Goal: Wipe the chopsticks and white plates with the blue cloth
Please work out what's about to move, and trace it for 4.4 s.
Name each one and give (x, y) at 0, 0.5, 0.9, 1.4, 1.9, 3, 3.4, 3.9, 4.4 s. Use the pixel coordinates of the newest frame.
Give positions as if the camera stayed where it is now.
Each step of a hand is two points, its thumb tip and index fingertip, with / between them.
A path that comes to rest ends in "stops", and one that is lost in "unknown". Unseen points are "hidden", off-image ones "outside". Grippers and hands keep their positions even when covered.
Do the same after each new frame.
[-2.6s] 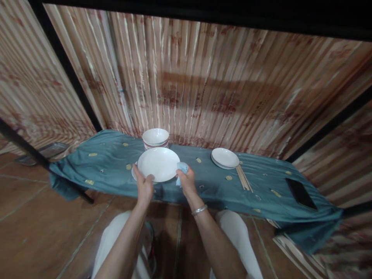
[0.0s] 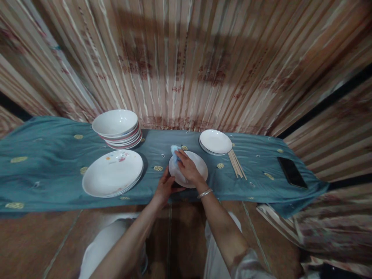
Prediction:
blue cloth: (175, 152) (165, 166) (169, 173) (182, 190) (203, 182) (197, 158) (187, 155) (173, 168) (186, 183)
left hand: (176, 176)/(173, 164) (177, 176)/(175, 166) (174, 175)/(175, 172) (176, 173)/(175, 164) (176, 172)/(172, 161) stops
right hand: (179, 162)/(174, 152) (174, 171)/(167, 168) (174, 180)/(171, 178) (189, 192)/(186, 192) (210, 184)/(204, 184) (201, 158)/(196, 157) (189, 162)/(186, 157) (178, 173)/(172, 170) (191, 184)/(186, 183)

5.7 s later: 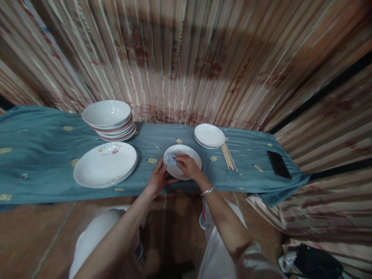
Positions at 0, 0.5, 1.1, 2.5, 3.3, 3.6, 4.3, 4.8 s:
blue cloth: (171, 159) (177, 174) (188, 161) (165, 153) (167, 173) (175, 181) (193, 178) (193, 159)
left hand: (169, 165)/(166, 155) (170, 165)/(166, 155) (170, 165)/(166, 155) (168, 165)/(164, 156) (161, 159)/(170, 156) (170, 166)/(167, 156) stops
right hand: (178, 163)/(172, 161) (183, 175)/(178, 174) (192, 162)/(190, 162) (169, 157)/(164, 154) (171, 175)/(169, 175) (180, 183)/(176, 181) (200, 178)/(194, 177) (200, 162)/(195, 161)

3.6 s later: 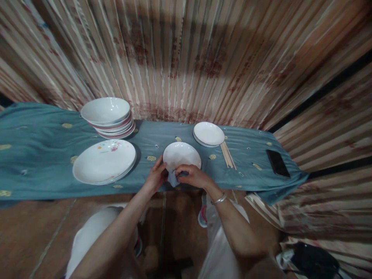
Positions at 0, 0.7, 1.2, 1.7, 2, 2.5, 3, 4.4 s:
blue cloth: (173, 178) (192, 175) (192, 157) (187, 148) (185, 144) (168, 156) (175, 167) (185, 162)
right hand: (178, 180)/(175, 178) (199, 175)/(193, 174) (199, 160)/(194, 159) (189, 153)/(185, 148) (178, 155)/(178, 146) (171, 162)/(165, 157) (179, 173)/(175, 171) (187, 167)/(185, 164)

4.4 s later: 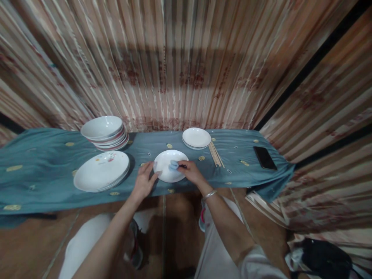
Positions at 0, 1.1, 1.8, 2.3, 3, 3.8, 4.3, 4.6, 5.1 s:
blue cloth: (174, 165) (200, 152) (158, 149) (177, 145) (178, 155) (176, 172) (162, 176) (157, 172) (150, 164)
small white plate: (171, 166) (172, 163) (168, 162) (167, 162) (163, 166) (162, 170) (165, 166) stops
left hand: (160, 173)/(158, 165) (167, 167)/(168, 165) (157, 165)/(156, 163) (158, 163)/(156, 163) (151, 166)/(154, 161) (145, 170)/(149, 166) (149, 168)/(155, 163) (147, 167)/(153, 162) (143, 167)/(150, 163)
right hand: (176, 169)/(174, 167) (205, 151)/(207, 153) (154, 162)/(151, 152) (178, 153)/(178, 144) (176, 164)/(178, 154) (173, 187)/(173, 174) (161, 193)/(157, 183) (157, 188)/(152, 182) (147, 176)/(145, 173)

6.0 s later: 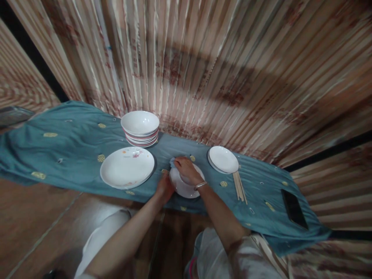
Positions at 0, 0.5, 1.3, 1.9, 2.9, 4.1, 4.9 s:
blue cloth: (173, 161) (191, 162) (205, 180) (194, 192) (178, 168) (193, 175) (178, 177)
right hand: (175, 161)/(174, 166) (194, 162)/(191, 162) (202, 188)/(204, 180) (186, 205)/(190, 191) (178, 173)/(178, 166) (192, 184)/(191, 176) (182, 184)/(178, 175)

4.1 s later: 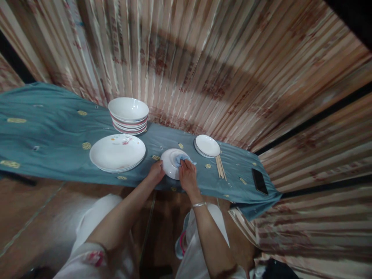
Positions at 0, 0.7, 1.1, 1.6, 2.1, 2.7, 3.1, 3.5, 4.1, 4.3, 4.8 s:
blue cloth: (181, 160) (168, 161) (167, 155) (178, 149) (188, 157) (192, 165) (187, 169) (182, 170) (169, 162) (165, 160) (163, 151)
right hand: (181, 167)/(180, 161) (172, 167)/(168, 160) (172, 157)/(168, 152) (181, 154)/(179, 150) (189, 162)/(187, 156) (189, 172)/(189, 165) (183, 179)/(184, 171) (177, 181)/(177, 172) (167, 173)/(163, 163) (164, 168)/(162, 160) (161, 158)/(161, 152)

